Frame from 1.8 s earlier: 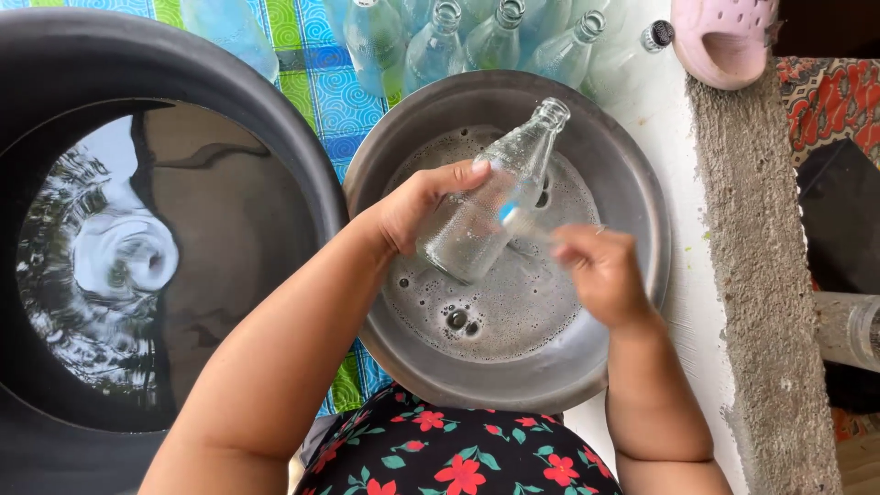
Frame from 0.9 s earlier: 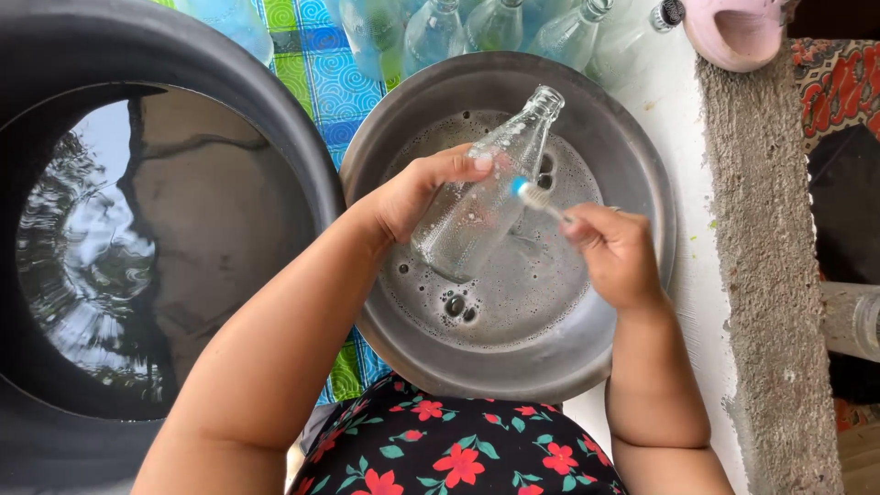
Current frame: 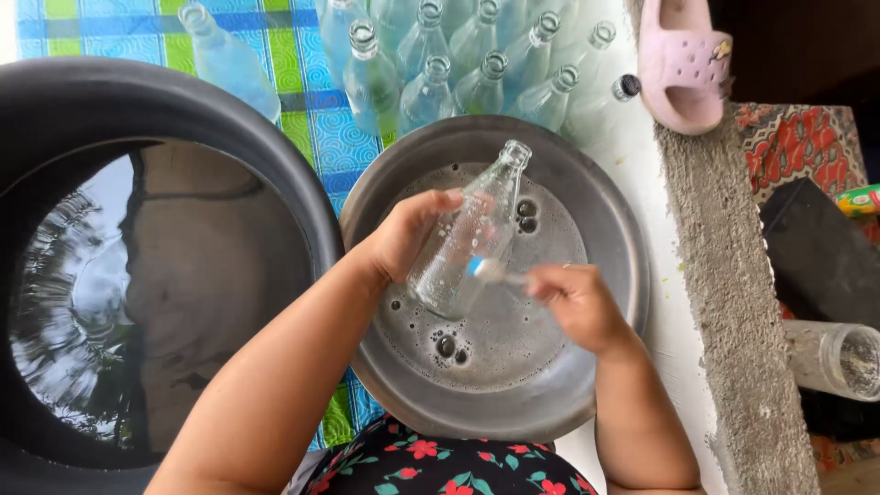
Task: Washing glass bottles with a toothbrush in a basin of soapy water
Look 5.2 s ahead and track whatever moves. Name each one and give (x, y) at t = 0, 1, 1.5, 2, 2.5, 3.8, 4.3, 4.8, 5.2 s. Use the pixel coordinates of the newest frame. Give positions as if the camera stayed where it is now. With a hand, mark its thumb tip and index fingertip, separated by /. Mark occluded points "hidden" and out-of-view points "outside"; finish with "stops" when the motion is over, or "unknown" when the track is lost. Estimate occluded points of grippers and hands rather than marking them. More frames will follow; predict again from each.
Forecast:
white toothbrush with blue bristles: (523, 279) (538, 270) (503, 316) (550, 243) (521, 293) (522, 291) (528, 281) (531, 274) (549, 245)
left hand: (456, 199)/(484, 199) (476, 213)/(498, 216) (463, 193)/(483, 203) (444, 186)/(484, 193) (465, 189)/(494, 210) (487, 207)/(496, 202) (474, 198)/(490, 214) (468, 204)/(482, 210) (475, 193)/(492, 204)
right hand: (525, 289)/(528, 296) (540, 273)/(541, 290) (507, 315)/(505, 324) (554, 256)/(547, 259) (525, 302)/(517, 298) (523, 294)/(530, 309) (528, 280)/(532, 301) (537, 279)/(537, 289) (548, 251)/(548, 270)

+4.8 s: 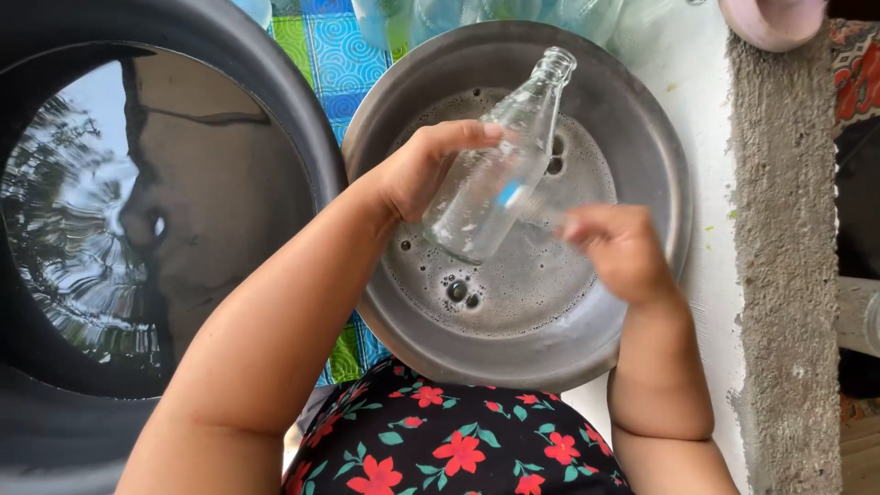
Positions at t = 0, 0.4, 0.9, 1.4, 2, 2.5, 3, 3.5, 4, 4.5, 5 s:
clear glass bottle: (496, 161) (495, 166) (497, 165) (493, 159) (489, 176) (478, 166) (489, 186) (483, 193) (489, 200) (482, 193) (486, 190)
white toothbrush with blue bristles: (555, 223) (580, 191) (532, 256) (552, 214) (582, 186) (540, 269) (567, 199) (553, 207) (543, 220) (555, 202) (547, 208)
left hand: (496, 137)/(510, 146) (505, 123)/(520, 140) (498, 128)/(516, 153) (498, 124)/(513, 147) (513, 164)/(521, 123) (501, 176)/(507, 119) (523, 169)/(523, 144) (527, 181)/(526, 150) (525, 181)/(533, 146) (528, 183)/(528, 143) (531, 180)/(536, 142)
right hand: (562, 228)/(561, 240) (579, 198)/(575, 219) (530, 260)/(534, 271) (554, 222)/(552, 237) (586, 194)/(573, 205) (561, 264)/(540, 264) (560, 201)/(565, 199) (542, 209)/(544, 205) (534, 221)/(541, 217) (547, 207)/(551, 200) (534, 210)/(540, 206)

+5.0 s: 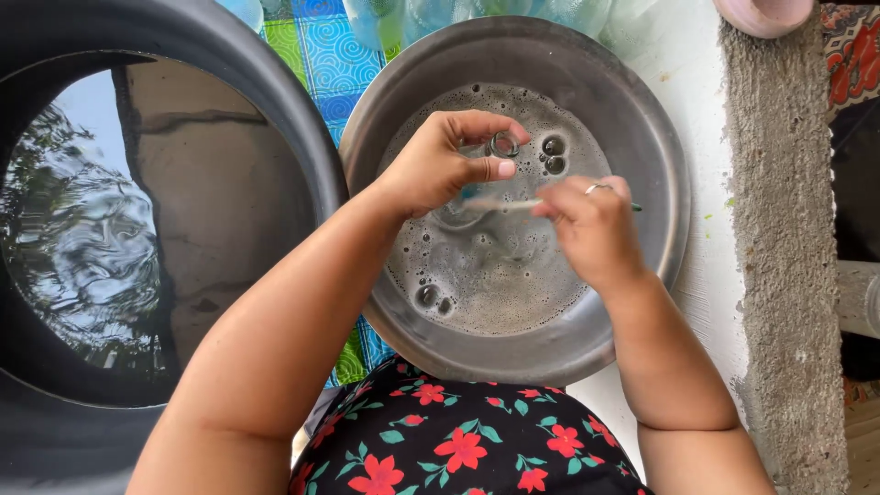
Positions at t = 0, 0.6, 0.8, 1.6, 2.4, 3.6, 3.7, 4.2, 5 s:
right hand: (526, 205)/(532, 201) (531, 207)/(538, 203) (524, 212)/(533, 207) (537, 199)/(543, 192) (527, 221)/(539, 217) (544, 200)/(549, 196) (527, 218)/(536, 217) (538, 202)/(543, 195) (529, 214)/(537, 209)

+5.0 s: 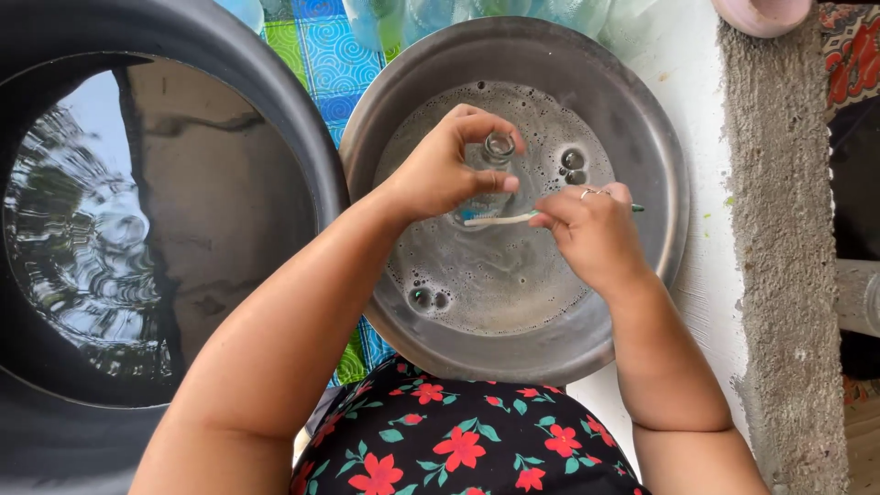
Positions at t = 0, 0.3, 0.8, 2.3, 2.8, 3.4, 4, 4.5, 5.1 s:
clear glass bottle: (483, 187) (478, 182) (480, 183) (486, 177) (479, 187) (472, 183) (473, 167) (495, 147) (491, 141)
white toothbrush with blue bristles: (535, 216) (540, 210) (540, 212) (549, 245) (546, 244) (545, 228) (588, 167) (564, 183) (552, 191)
left hand: (517, 188)/(520, 144) (515, 175)/(516, 140) (525, 184)/(523, 130) (475, 232)/(449, 157) (514, 232)/(455, 147) (492, 176)/(475, 164) (465, 157)/(490, 121) (485, 126)/(501, 115) (483, 111)/(496, 114)
right hand: (530, 215)/(537, 209) (530, 210)/(537, 205) (533, 213)/(539, 207) (552, 249)/(543, 244) (549, 250)/(544, 238) (554, 232)/(546, 236) (590, 179)/(587, 169) (561, 191)/(566, 197) (555, 200)/(554, 208)

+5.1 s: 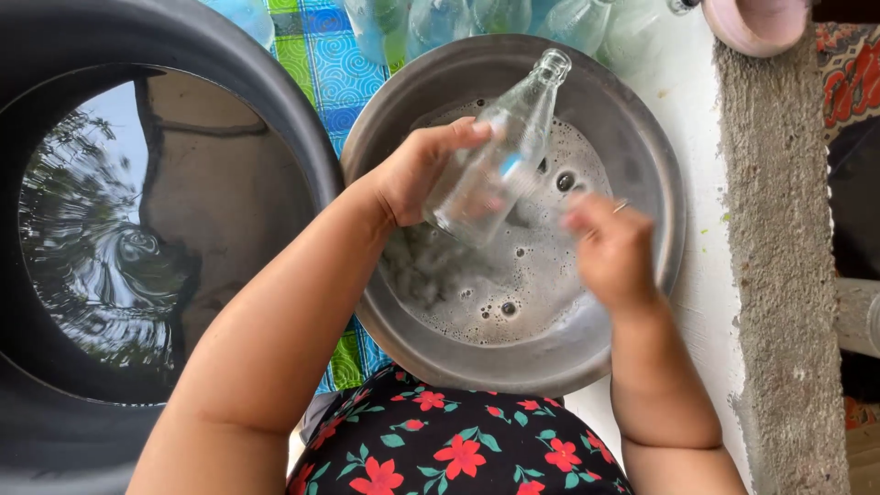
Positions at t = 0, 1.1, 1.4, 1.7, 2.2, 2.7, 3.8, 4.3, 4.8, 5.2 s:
clear glass bottle: (496, 153) (490, 171) (496, 170) (486, 164) (492, 166) (497, 163) (487, 171) (485, 171) (473, 168) (470, 158)
white toothbrush with blue bristles: (557, 202) (579, 182) (579, 193) (569, 185) (533, 229) (539, 237) (574, 195) (542, 219) (557, 233) (554, 172)
left hand: (488, 124)/(501, 127) (489, 129)/(504, 152) (488, 138)/(503, 156) (477, 129)/(490, 144) (483, 132)/(495, 142) (490, 138)/(504, 141) (481, 141)/(502, 151) (516, 157)/(500, 123) (485, 189)/(489, 125) (507, 142)/(512, 130)
right hand: (560, 211)/(559, 219) (582, 192)/(579, 194) (574, 197)/(576, 201) (572, 196)/(572, 209) (537, 234)/(543, 247) (539, 239)/(545, 256) (575, 201)/(570, 217) (554, 222)/(554, 235) (539, 255)/(520, 249) (559, 168)/(554, 178)

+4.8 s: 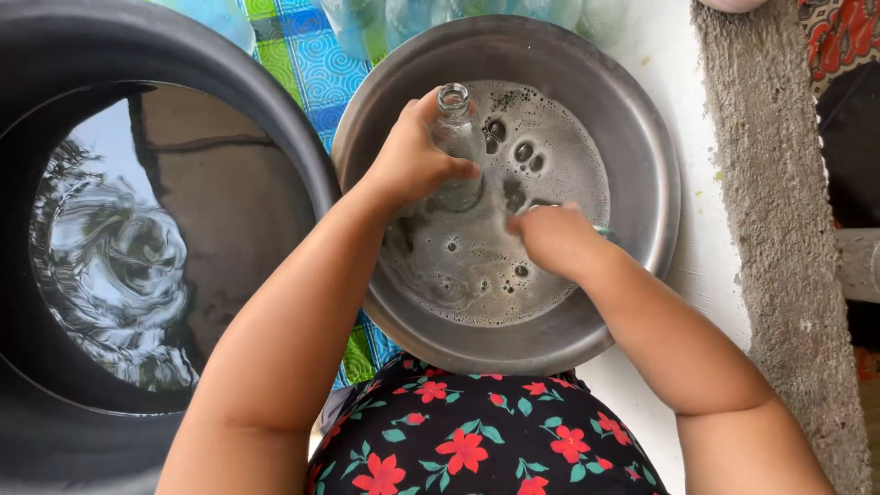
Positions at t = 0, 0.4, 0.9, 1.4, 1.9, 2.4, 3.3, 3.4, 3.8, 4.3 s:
white toothbrush with blue bristles: (547, 214) (536, 153) (513, 182) (511, 177) (505, 175) (505, 185) (506, 171) (501, 189) (502, 196) (502, 173)
left hand: (469, 176)/(468, 111) (486, 126)/(490, 114) (476, 129)/(483, 113) (480, 128)/(473, 103) (476, 129)/(472, 104) (481, 118)/(475, 92) (486, 130)/(473, 108) (485, 128)/(479, 104) (485, 132)/(476, 97) (489, 128)/(478, 94)
right hand: (530, 239)/(512, 235) (540, 148)/(536, 159) (526, 177)/(513, 188) (520, 174)/(514, 184) (514, 167)/(509, 185) (515, 179)/(514, 193) (509, 168)/(510, 178) (507, 186)/(511, 198) (506, 192)/(509, 204) (506, 172)/(507, 183)

